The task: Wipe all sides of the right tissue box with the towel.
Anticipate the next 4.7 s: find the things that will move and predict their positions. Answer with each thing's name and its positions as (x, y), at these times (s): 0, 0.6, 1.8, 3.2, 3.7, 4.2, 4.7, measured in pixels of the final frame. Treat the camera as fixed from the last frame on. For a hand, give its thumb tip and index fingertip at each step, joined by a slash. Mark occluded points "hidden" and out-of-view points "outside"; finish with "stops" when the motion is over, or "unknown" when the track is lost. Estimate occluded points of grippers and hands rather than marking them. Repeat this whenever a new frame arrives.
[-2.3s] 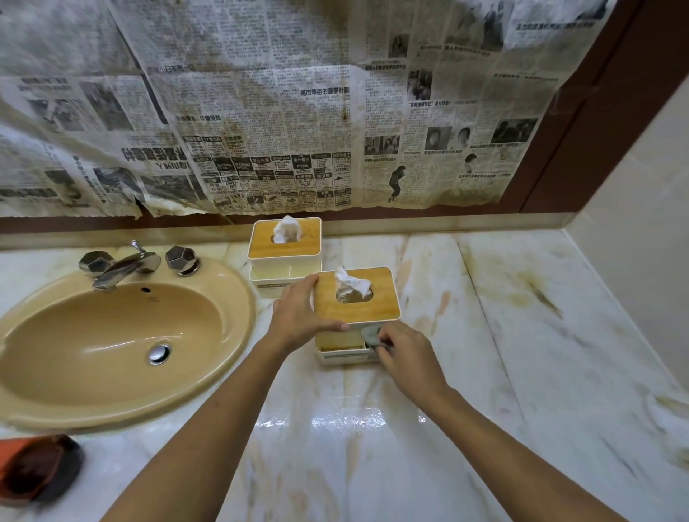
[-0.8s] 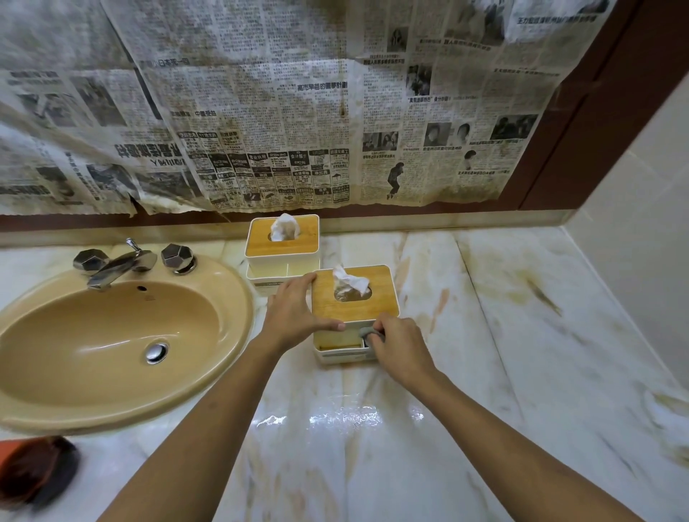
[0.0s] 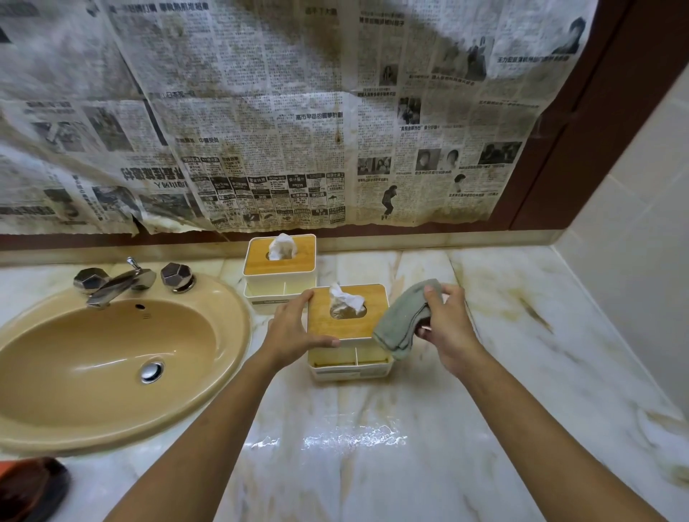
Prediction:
gray-green towel: (405, 317) (403, 318) (378, 307) (376, 289) (376, 290) (401, 323) (397, 361)
left hand: (342, 342)/(312, 289) (340, 341)/(311, 289) (343, 341)/(311, 284) (339, 343)/(314, 282) (339, 344)/(313, 282) (330, 335)/(311, 291) (340, 304)/(322, 302)
right hand: (430, 286)/(429, 288) (394, 292)/(389, 296) (373, 311)/(379, 286) (373, 295)/(381, 271) (374, 294)/(380, 272) (401, 304)/(396, 310) (395, 334)/(391, 351)

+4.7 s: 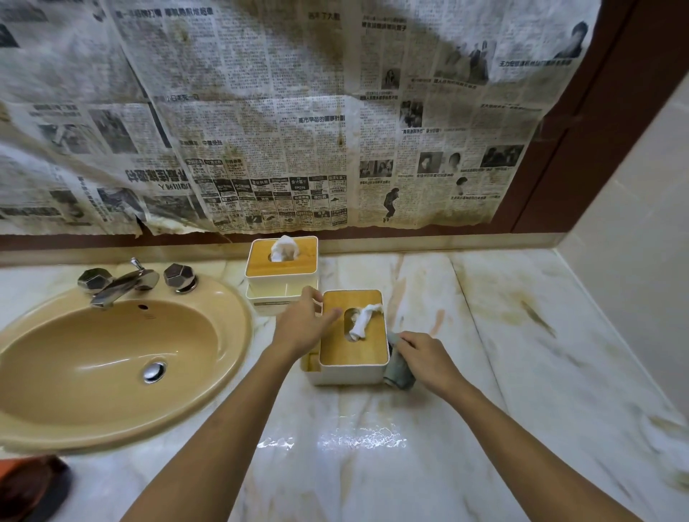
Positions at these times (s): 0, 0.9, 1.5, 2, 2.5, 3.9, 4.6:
gray-green towel: (398, 364) (385, 348) (375, 350) (374, 313) (376, 316) (390, 321) (403, 327)
left hand: (341, 306)/(324, 303) (353, 319)/(338, 321) (315, 304)/(321, 305) (343, 334)/(326, 299) (336, 321)/(330, 302) (336, 314)/(333, 303) (375, 363)/(341, 305)
right hand: (396, 337)/(392, 353) (394, 328)/(384, 313) (386, 331)/(380, 315) (373, 308)/(378, 282) (374, 317)/(382, 288) (390, 302)/(385, 301) (412, 308)/(396, 301)

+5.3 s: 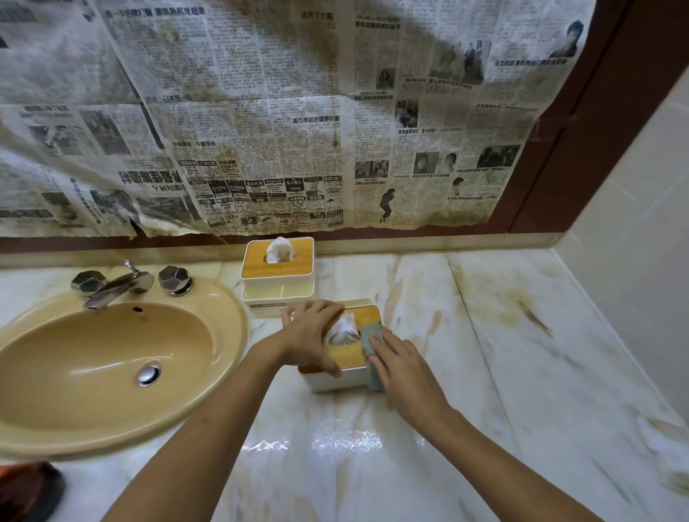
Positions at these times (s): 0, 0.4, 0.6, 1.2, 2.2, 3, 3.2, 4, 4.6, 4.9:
gray-green towel: (372, 353) (374, 328) (370, 336) (366, 349) (409, 346) (375, 343) (371, 315) (369, 336) (419, 359) (431, 384)
left hand: (345, 372)/(343, 303) (340, 370)/(343, 302) (339, 369)/(336, 302) (339, 370)/(336, 302) (322, 365)/(312, 291) (317, 318)/(317, 307) (318, 317)/(316, 307) (320, 320)/(312, 312) (324, 314)/(322, 318) (329, 327)/(314, 306)
right hand: (373, 354)/(369, 339) (371, 319)/(372, 297) (370, 329)/(372, 304) (367, 340)/(368, 312) (385, 316)/(380, 316) (378, 335)/(372, 315) (371, 310)/(368, 291) (370, 323)/(362, 310) (420, 339)/(412, 332) (426, 362)/(419, 352)

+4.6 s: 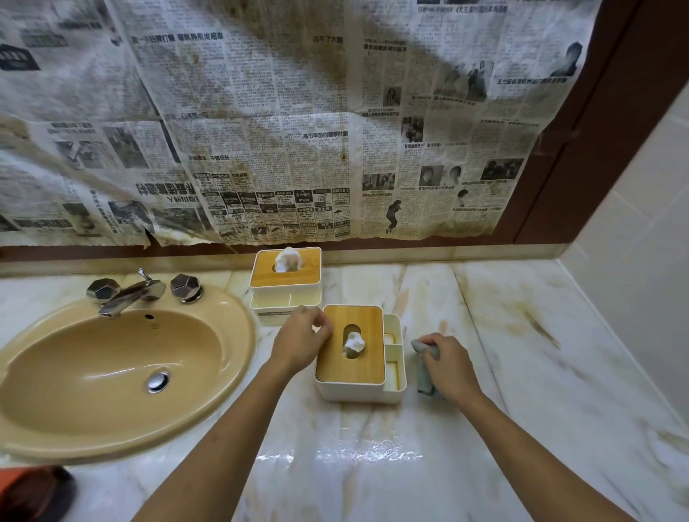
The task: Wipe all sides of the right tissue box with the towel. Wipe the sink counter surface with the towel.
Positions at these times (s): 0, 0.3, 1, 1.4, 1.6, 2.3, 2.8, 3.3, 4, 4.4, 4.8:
gray-green towel: (425, 368) (437, 393) (439, 392) (439, 392) (439, 392) (439, 392) (439, 392) (439, 392) (441, 390) (469, 345) (482, 312)
left hand: (332, 323)/(330, 327) (336, 335)/(322, 315) (327, 372)/(313, 331) (323, 338)/(322, 336) (335, 338)/(337, 319) (344, 306)/(344, 309) (335, 307)/(337, 303) (331, 330)/(325, 320) (355, 310)/(359, 310) (453, 328)/(438, 347) (451, 291)/(468, 304)
right hand: (426, 348)/(418, 341) (432, 372)/(425, 361) (396, 312)/(386, 313) (412, 339)/(413, 348) (399, 329)/(407, 325) (375, 321)/(373, 316) (382, 304)/(381, 290) (410, 328)/(411, 319) (435, 377)/(462, 388) (455, 361)/(472, 358) (490, 321)/(495, 321)

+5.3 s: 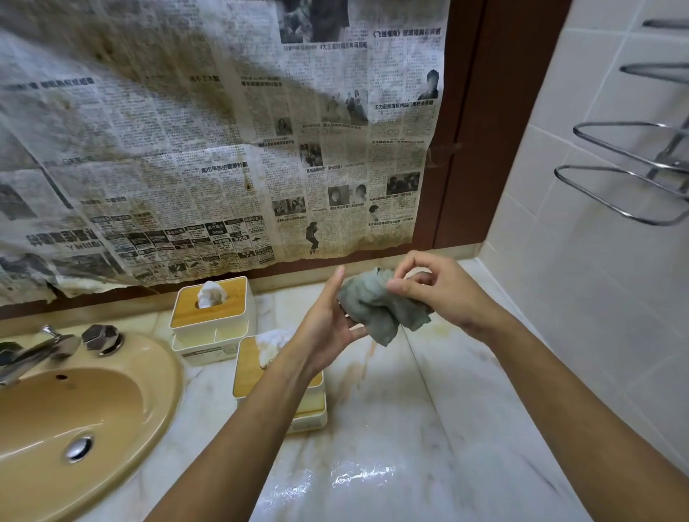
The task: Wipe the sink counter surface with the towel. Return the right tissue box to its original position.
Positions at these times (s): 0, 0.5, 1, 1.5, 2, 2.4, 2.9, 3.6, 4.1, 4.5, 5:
white tissue box with wooden lid: (273, 377) (273, 377) (273, 377) (273, 377) (273, 377) (273, 377) (273, 377) (273, 377) (282, 378) (289, 371) (384, 295)
gray-green towel: (381, 303) (393, 308) (428, 349) (460, 341) (408, 322) (459, 293) (414, 353) (411, 392) (421, 385) stops
left hand: (346, 269)/(373, 281) (371, 278)/(385, 288) (396, 335)/(397, 336) (374, 333)/(367, 318) (372, 333)/(366, 318) (372, 332)/(365, 316) (362, 334)/(359, 321) (381, 342)/(393, 336) (242, 347)/(233, 346) (242, 359)/(254, 366) (337, 282)/(347, 283)
right hand: (386, 284)/(398, 286) (394, 281)/(399, 278) (448, 332)/(445, 328) (439, 340)/(454, 324) (397, 335)/(389, 314) (443, 294)/(446, 278) (409, 368)/(393, 343) (394, 374)/(381, 359) (322, 358)/(320, 359) (327, 353)/(320, 352) (415, 273)/(406, 291)

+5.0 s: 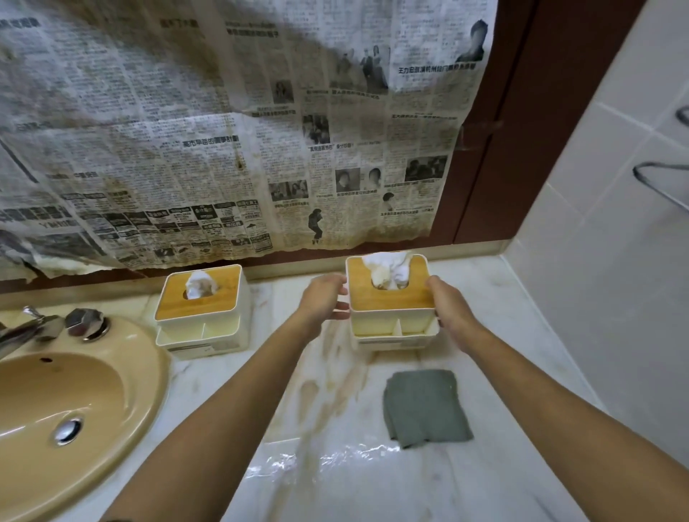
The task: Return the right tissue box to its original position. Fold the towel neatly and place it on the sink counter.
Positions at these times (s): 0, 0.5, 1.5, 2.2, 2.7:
white tissue box with wooden lid: (392, 300) (426, 283) stops
gray-green towel: (426, 407) (426, 407) (426, 414) (300, 447) (308, 488)
left hand: (339, 283)/(351, 283) (377, 275)/(389, 270) (398, 398)/(396, 388) (262, 440)/(265, 436) (261, 463)/(266, 446)
right hand: (430, 278)/(418, 297) (461, 264)/(449, 277) (433, 396)/(435, 390) (338, 430)/(335, 427) (350, 445)/(338, 426)

